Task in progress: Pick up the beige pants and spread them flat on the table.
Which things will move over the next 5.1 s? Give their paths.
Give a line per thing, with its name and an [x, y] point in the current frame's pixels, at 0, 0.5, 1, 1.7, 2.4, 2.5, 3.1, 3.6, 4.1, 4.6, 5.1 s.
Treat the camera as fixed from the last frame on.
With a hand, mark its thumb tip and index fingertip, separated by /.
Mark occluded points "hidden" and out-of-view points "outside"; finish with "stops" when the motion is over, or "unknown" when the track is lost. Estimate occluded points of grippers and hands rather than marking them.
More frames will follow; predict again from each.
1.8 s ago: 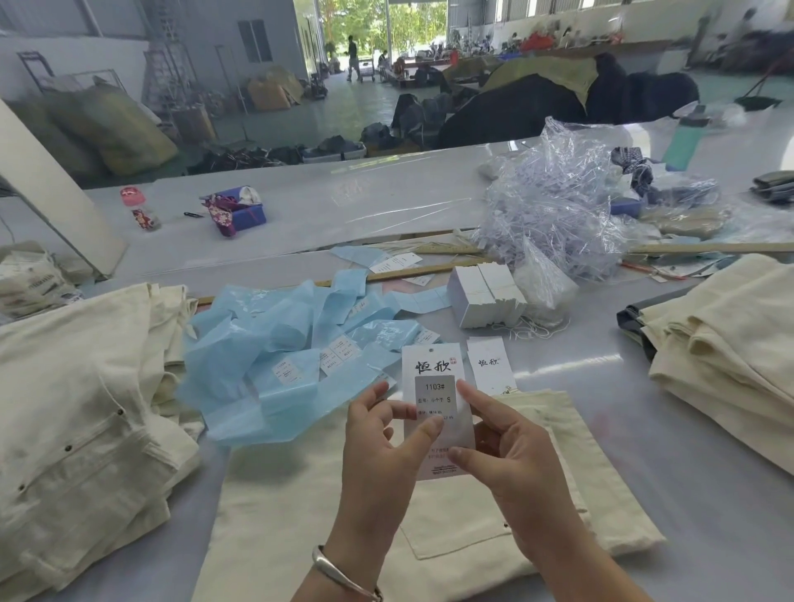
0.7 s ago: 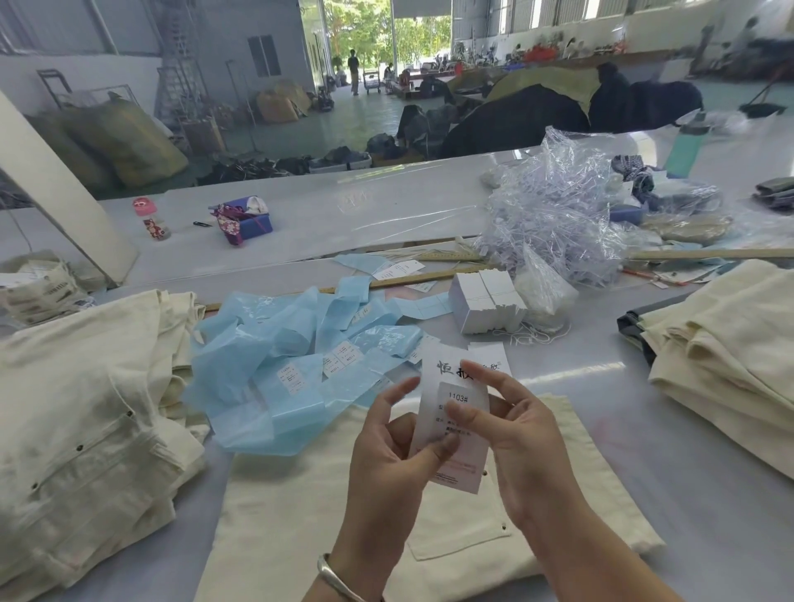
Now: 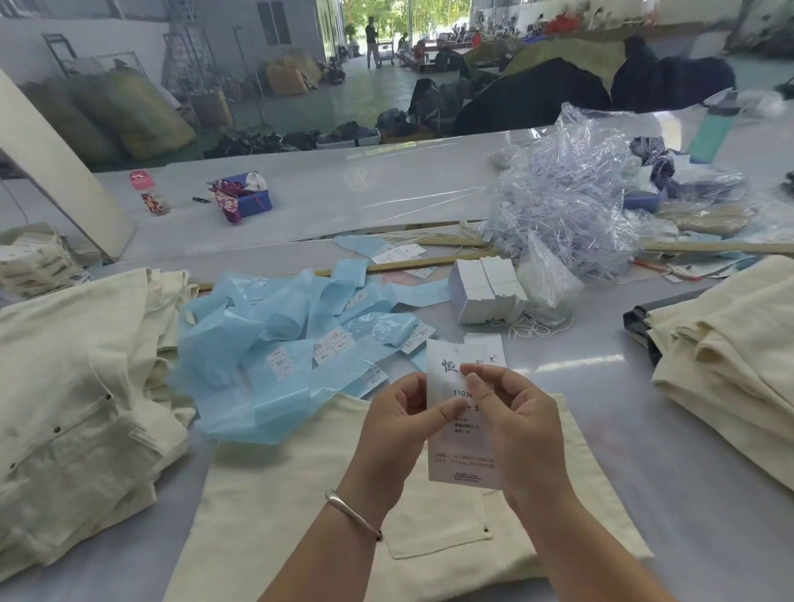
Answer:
white hang tag: [464, 415] [453, 393] [438, 383] [445, 388] [419, 463] [408, 474] [403, 519] [416, 507] [536, 512] [638, 566] [659, 538]
thin white tag string: hidden hidden [509, 328] [512, 314] [402, 390] [397, 398] [383, 443] [422, 445] [534, 446] [601, 413] [535, 488]
left hand: [466, 402]/[458, 386] [448, 382]/[445, 385] [426, 373]/[391, 337] [437, 382]/[427, 365] [377, 412]/[403, 404] [365, 421]/[391, 399] [353, 464]/[387, 438] [406, 432]/[431, 446] [528, 458]/[531, 438] [584, 396]/[595, 382] [559, 498]/[557, 487]
right hand: [469, 376]/[462, 368] [521, 385]/[520, 378] [516, 322]/[501, 322] [513, 300]/[517, 292] [405, 387]/[407, 387] [402, 395]/[402, 397] [395, 438]/[392, 453] [439, 445]/[435, 458] [548, 455]/[546, 453] [641, 414]/[623, 381] [623, 397]/[628, 403]

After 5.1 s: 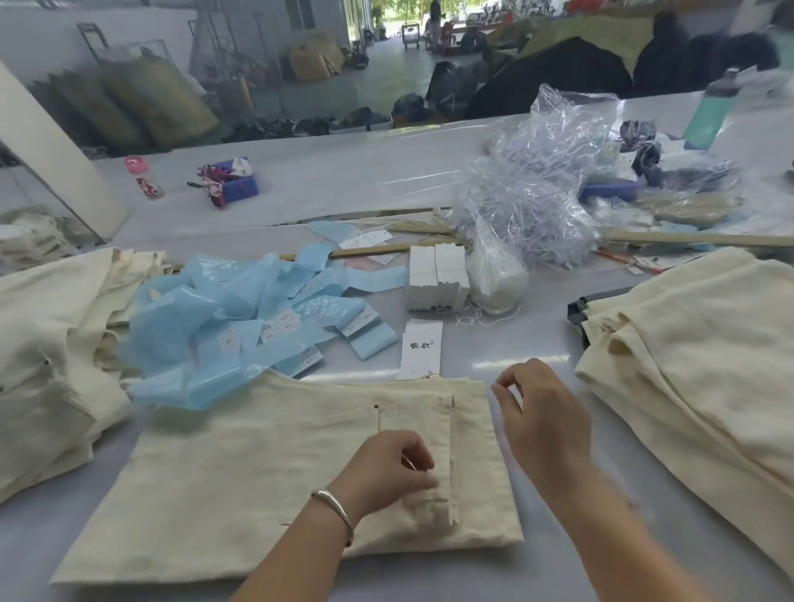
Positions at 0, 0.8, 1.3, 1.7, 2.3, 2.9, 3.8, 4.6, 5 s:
beige pants: [310, 462] [310, 462] [310, 462] [310, 462] [310, 462] [310, 462] [310, 462] [311, 512] [415, 540]
white hang tag: [508, 520] [556, 488] [556, 488] [556, 488] [470, 499] [471, 498] [480, 496] [468, 541] hidden
thin white tag string: [412, 467] [411, 471] [426, 481] [457, 490] [458, 462] [452, 459] hidden hidden hidden
left hand: [435, 478]/[432, 467] [405, 474]/[412, 469] [405, 456]/[409, 467] [430, 448]/[434, 454] [454, 458]/[452, 462] [452, 457]/[449, 463] [366, 430]/[357, 439] [193, 547]/[190, 523] [313, 487]/[300, 505]
right hand: [500, 383]/[502, 388] [424, 466]/[422, 480] [453, 476]/[451, 463] [489, 490]/[489, 492] [463, 466]/[457, 461] [458, 462]/[453, 461] [405, 429]/[404, 428] [314, 437]/[352, 428] [432, 443]/[505, 481]

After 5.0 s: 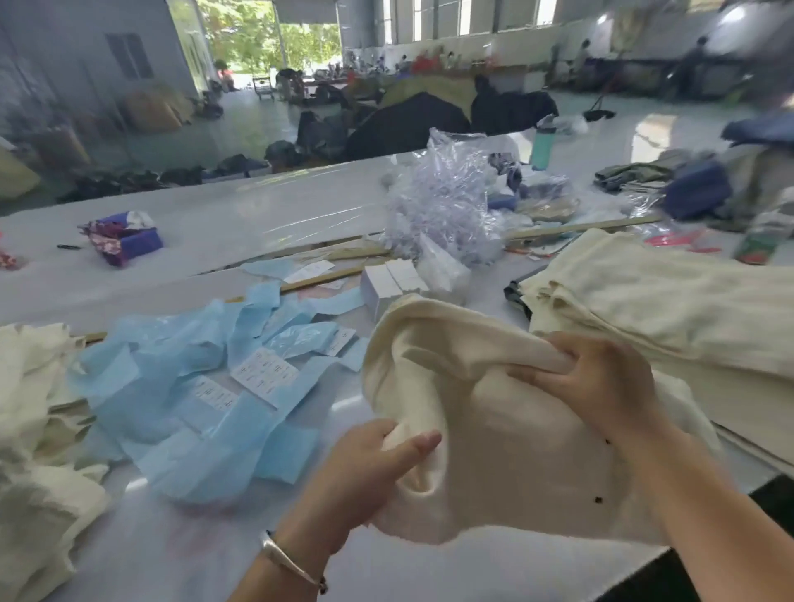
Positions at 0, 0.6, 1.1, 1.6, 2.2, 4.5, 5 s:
beige pants: [521, 441] outside [763, 293] [621, 284] stops
beige pants: [31, 428] [31, 428] [31, 428] [31, 428] [31, 428] [84, 559] [281, 559]
left hand: [439, 430]/[419, 460] [670, 198]/[657, 169] [678, 297]/[668, 294] [590, 292]/[604, 294] [41, 454]/[30, 467] outside unknown
right hand: [505, 373]/[563, 378] outside [759, 305]/[758, 292] [637, 281]/[645, 282] [165, 397]/[188, 389] [184, 402]/[130, 403] [383, 320]/[378, 292]

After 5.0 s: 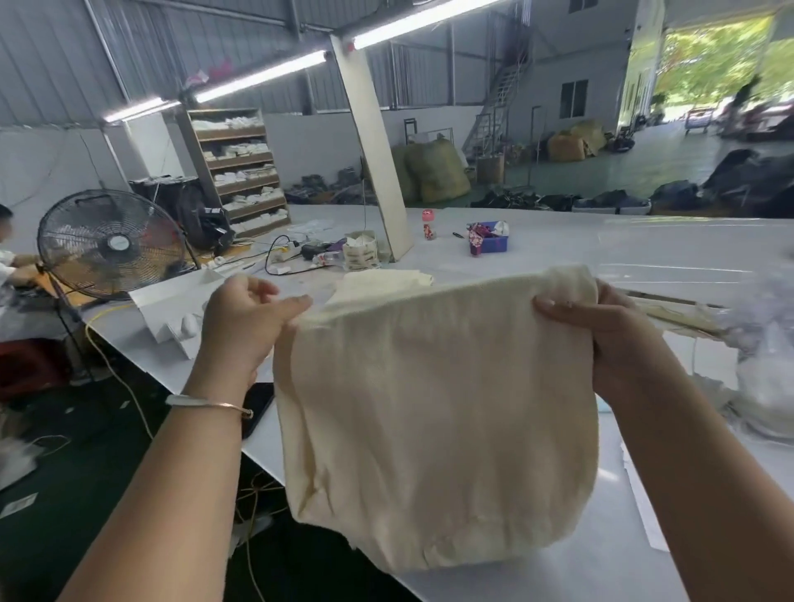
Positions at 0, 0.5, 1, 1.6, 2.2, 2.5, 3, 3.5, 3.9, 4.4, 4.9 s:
beige pants: [440, 416] [520, 461] [714, 420] [546, 502] [547, 538] [538, 528] [542, 522] [553, 530] [561, 530] [562, 524] outside
left hand: [314, 289]/[285, 291] [525, 402]/[504, 405] [763, 271]/[775, 298] [447, 387]/[447, 399] [410, 453]/[399, 454] [427, 451]/[434, 439] [664, 563]/[661, 575] [650, 601]/[664, 590] [648, 558]/[662, 566] [626, 552]/[649, 558] [540, 457]/[548, 465]
right hand: [536, 307]/[539, 289] [576, 316]/[571, 295] outside [590, 480]/[598, 453] [592, 539]/[590, 506] outside [639, 576]/[636, 558] outside/[695, 541] [650, 559]/[645, 543] [656, 568]/[648, 550] [563, 432]/[549, 419]

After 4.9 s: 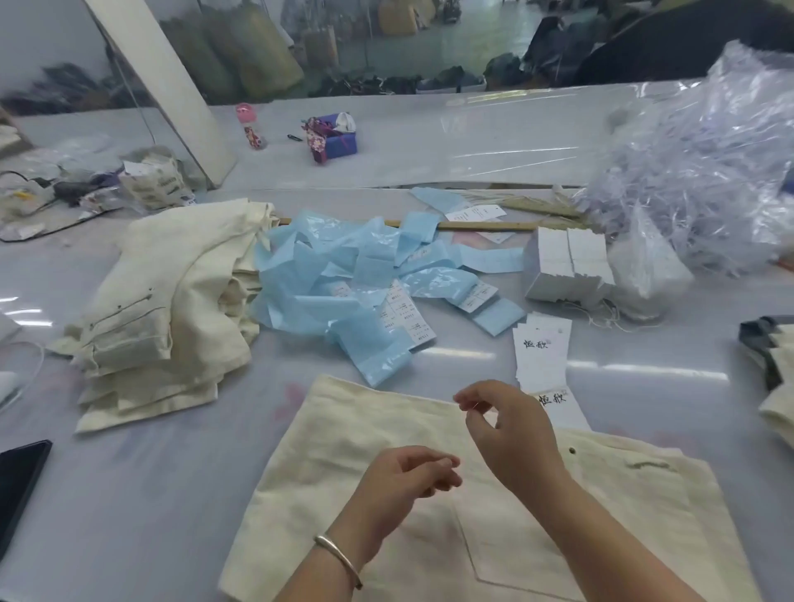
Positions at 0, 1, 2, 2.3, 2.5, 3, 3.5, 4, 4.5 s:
blue sticker backing strip: [329, 285] [332, 300] [339, 273] [316, 260] [313, 263] [304, 277] [320, 292] [326, 277] [358, 279]
small white size sticker: hidden [321, 280] [353, 271] [329, 260] [316, 265] [316, 279] [306, 280] [419, 338] [472, 364]
left hand: [452, 459]/[463, 464] [312, 301]/[308, 300] [325, 280]/[318, 260] [310, 289]/[305, 260] [291, 268]/[302, 259] [302, 259]/[319, 264] [314, 273]/[317, 283] [338, 290]/[325, 274] [464, 359]/[461, 359]
right hand: [472, 414]/[453, 402] [353, 326]/[349, 285] [351, 308]/[334, 310] [335, 257]/[345, 250] [320, 271]/[313, 240] [312, 270]/[309, 259] [311, 283]/[311, 284] [429, 339]/[425, 328] [503, 364]/[505, 337]

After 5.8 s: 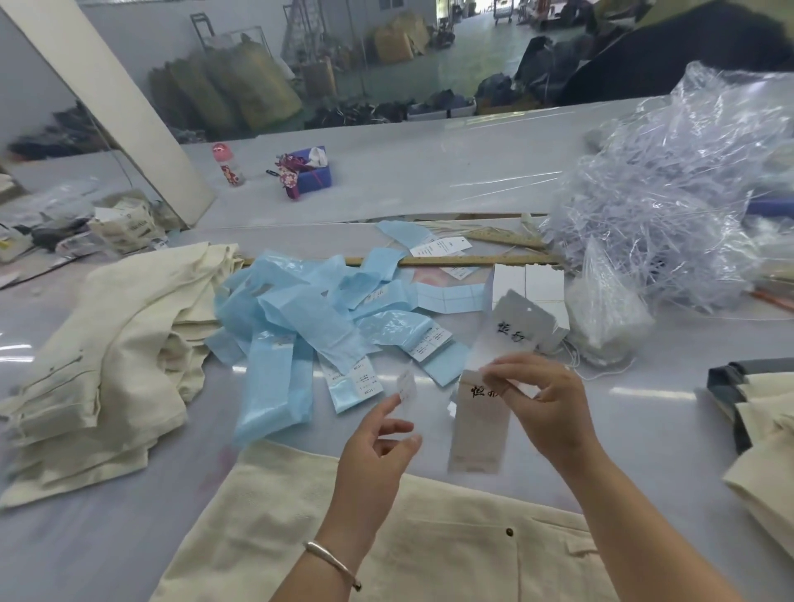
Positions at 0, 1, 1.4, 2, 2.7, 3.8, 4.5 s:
small white size sticker: [406, 387] hidden hidden [317, 434] [354, 493] [322, 486] [379, 523]
white hang tag: [481, 422] [443, 430] [397, 430] [433, 452] [376, 498] [346, 482] [399, 518]
small stack of white hang tags: [515, 329] [489, 389] [475, 386] [453, 399] stops
left hand: [416, 432]/[405, 393] [413, 443]/[395, 384] [354, 430]/[341, 379] [345, 480]/[325, 428] [349, 493]/[347, 488] [322, 518]/[272, 396] [356, 542]/[364, 505]
right hand: [490, 376]/[486, 369] [504, 412]/[507, 404] [486, 421]/[496, 390] [433, 476]/[437, 438] [347, 556]/[373, 450] [306, 550]/[346, 440] [400, 485]/[409, 475]

